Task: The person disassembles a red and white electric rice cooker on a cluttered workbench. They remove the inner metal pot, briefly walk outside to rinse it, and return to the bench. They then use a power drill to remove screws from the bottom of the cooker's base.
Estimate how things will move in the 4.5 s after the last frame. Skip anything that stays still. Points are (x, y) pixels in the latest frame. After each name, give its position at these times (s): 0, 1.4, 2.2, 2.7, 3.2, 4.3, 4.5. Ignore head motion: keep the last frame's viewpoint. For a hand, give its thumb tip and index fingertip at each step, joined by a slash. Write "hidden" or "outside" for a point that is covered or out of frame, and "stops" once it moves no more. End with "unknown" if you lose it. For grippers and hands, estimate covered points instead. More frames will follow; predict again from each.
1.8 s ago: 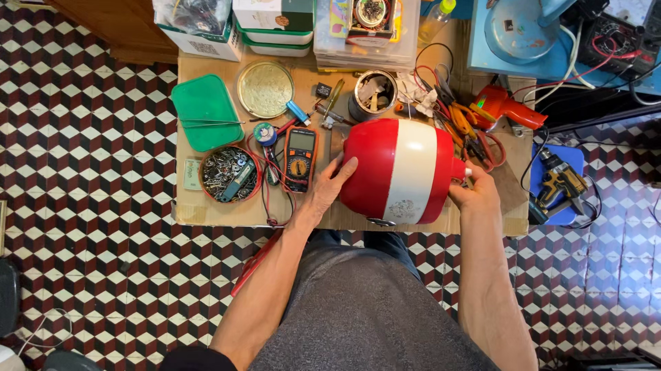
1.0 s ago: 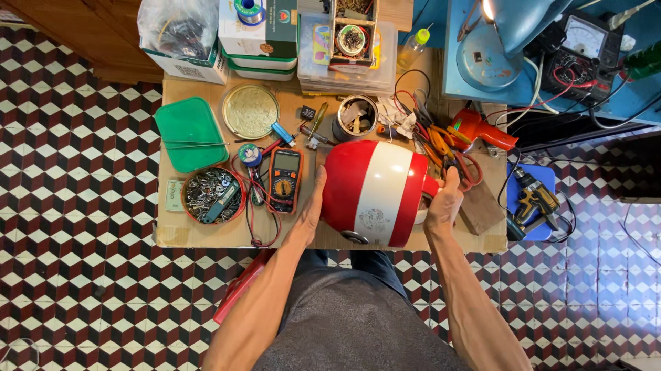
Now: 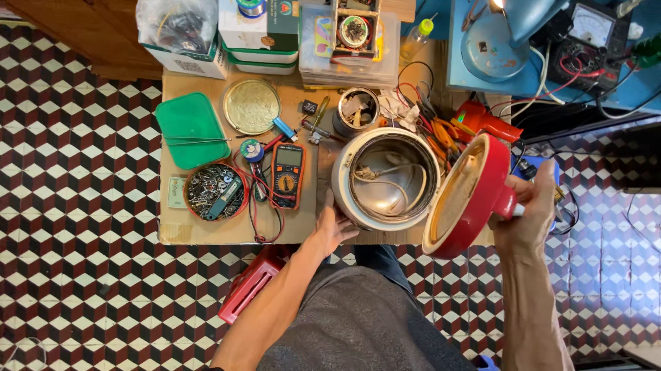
red and white rice cooker: (387, 180) (400, 174) (401, 174) (399, 177) (391, 183) (391, 182) (384, 180)
dark metal inner pot: (389, 178) (389, 178) (389, 178) (386, 173) (381, 178) (250, 104) (272, 104)
white power cord: (386, 181) (196, 105) (307, 154) (295, 171) stops
left hand: (328, 190)/(349, 203) (199, 108)/(215, 109) (371, 151)/(381, 123) (372, 145)/(372, 128) (366, 155)/(366, 138) (188, 154)/(193, 138) (217, 160)/(222, 157)
right hand: (557, 166)/(492, 193) (589, 181)/(521, 193) (586, 180)/(517, 192) (578, 182)/(514, 193) (565, 174)/(516, 197) (380, 148)/(386, 167) (372, 146)/(380, 165)

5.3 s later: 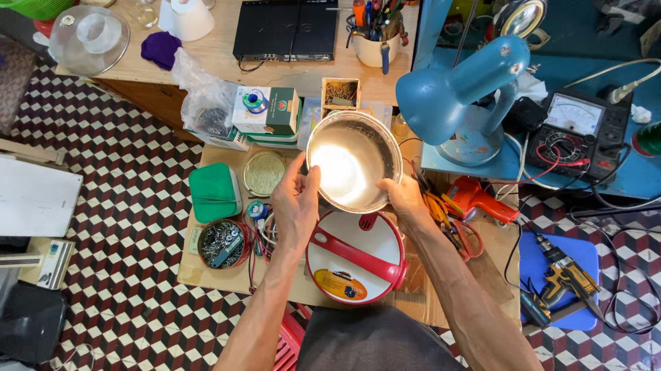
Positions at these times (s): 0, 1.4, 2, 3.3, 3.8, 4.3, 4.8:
dark metal inner pot: (353, 162) (371, 154) (367, 150) (411, 167) (396, 164) (372, 149) (357, 151)
left hand: (317, 169)/(309, 151) (313, 159)/(329, 156) (312, 157)/(329, 160) (417, 178)/(374, 144) (388, 164)/(372, 150) (353, 155)/(332, 147) (336, 169)/(306, 156)
right hand: (378, 183)/(374, 176) (395, 181)/(392, 177) (397, 170)/(391, 176) (423, 191)/(412, 192) (419, 190)/(409, 190) (396, 178)/(386, 182) (388, 179)/(378, 182)

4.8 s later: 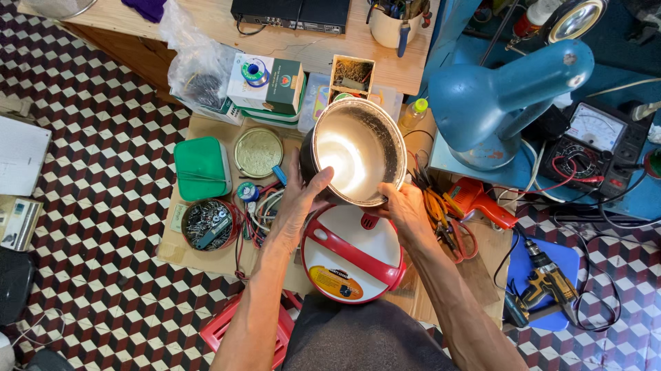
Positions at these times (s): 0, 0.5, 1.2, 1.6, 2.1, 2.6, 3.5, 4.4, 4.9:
dark metal inner pot: (353, 153) (420, 221) outside outside outside outside outside outside outside
left hand: (328, 175)/(296, 149) (380, 257)/(346, 200) outside outside outside outside outside outside outside
right hand: (382, 185)/(371, 185) (461, 263)/(470, 233) outside outside outside outside outside outside outside

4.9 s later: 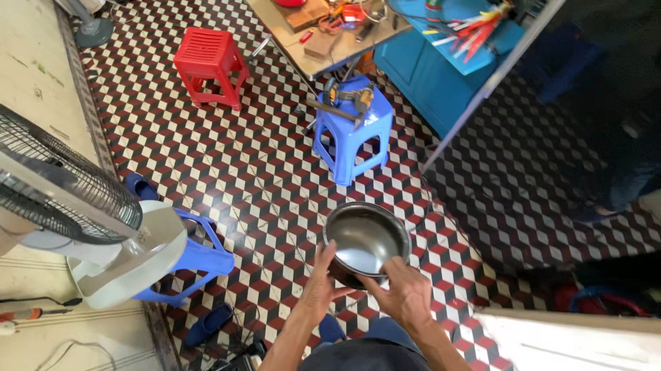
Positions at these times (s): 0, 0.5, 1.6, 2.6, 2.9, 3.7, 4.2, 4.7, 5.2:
red and white rice cooker: (291, 2) (291, 2) (291, 2) (291, 2) outside outside outside outside outside
dark metal inner pot: (366, 243) (265, 127) (173, 48) outside outside outside outside outside hidden
left hand: (330, 247)/(332, 241) (244, 141)/(253, 149) (164, 47)/(152, 70) outside outside outside outside outside outside
right hand: (360, 276)/(381, 275) (272, 149)/(282, 137) (198, 47)/(210, 52) outside outside outside outside outside outside

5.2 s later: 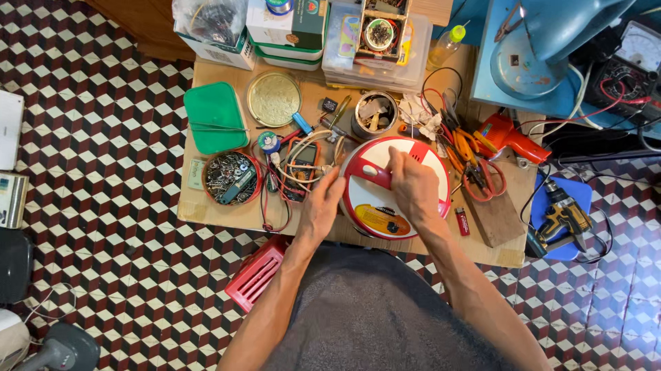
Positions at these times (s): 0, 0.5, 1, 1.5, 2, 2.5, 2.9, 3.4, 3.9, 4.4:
red and white rice cooker: (393, 187) (401, 191) (396, 188) (413, 196) (400, 196) (414, 190) (416, 179) stops
left hand: (341, 182)/(335, 168) (363, 190)/(347, 164) (360, 191)/(347, 163) (366, 196)/(358, 164) (346, 193)/(352, 206) (353, 175)/(366, 189) (373, 187)/(371, 187) (394, 189)/(355, 156) (391, 188)/(353, 157) (385, 189)/(357, 159)
right hand: (394, 152)/(392, 172) (511, 212)/(483, 217) (470, 220)/(464, 205) (483, 220)/(467, 209) (402, 204)/(406, 176) (463, 179)/(469, 161) (471, 166)/(476, 149) (473, 163)/(478, 148) stops

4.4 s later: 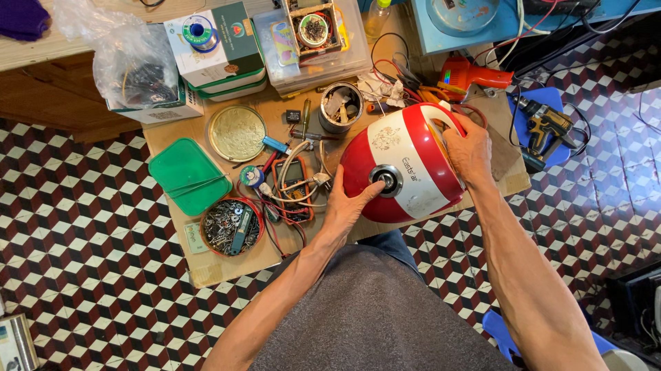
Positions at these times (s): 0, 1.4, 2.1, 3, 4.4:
red and white rice cooker: (404, 164) (405, 165) (403, 164) (394, 177) (403, 198)
left hand: (381, 187)/(340, 165) (382, 191)/(338, 168) (380, 190)/(338, 165) (327, 173)/(353, 178) (341, 201)/(329, 199)
right hand: (450, 129)/(448, 114) (452, 131)/(450, 113) (452, 130)/(449, 116) (438, 144)/(441, 129) (449, 139)/(420, 150)

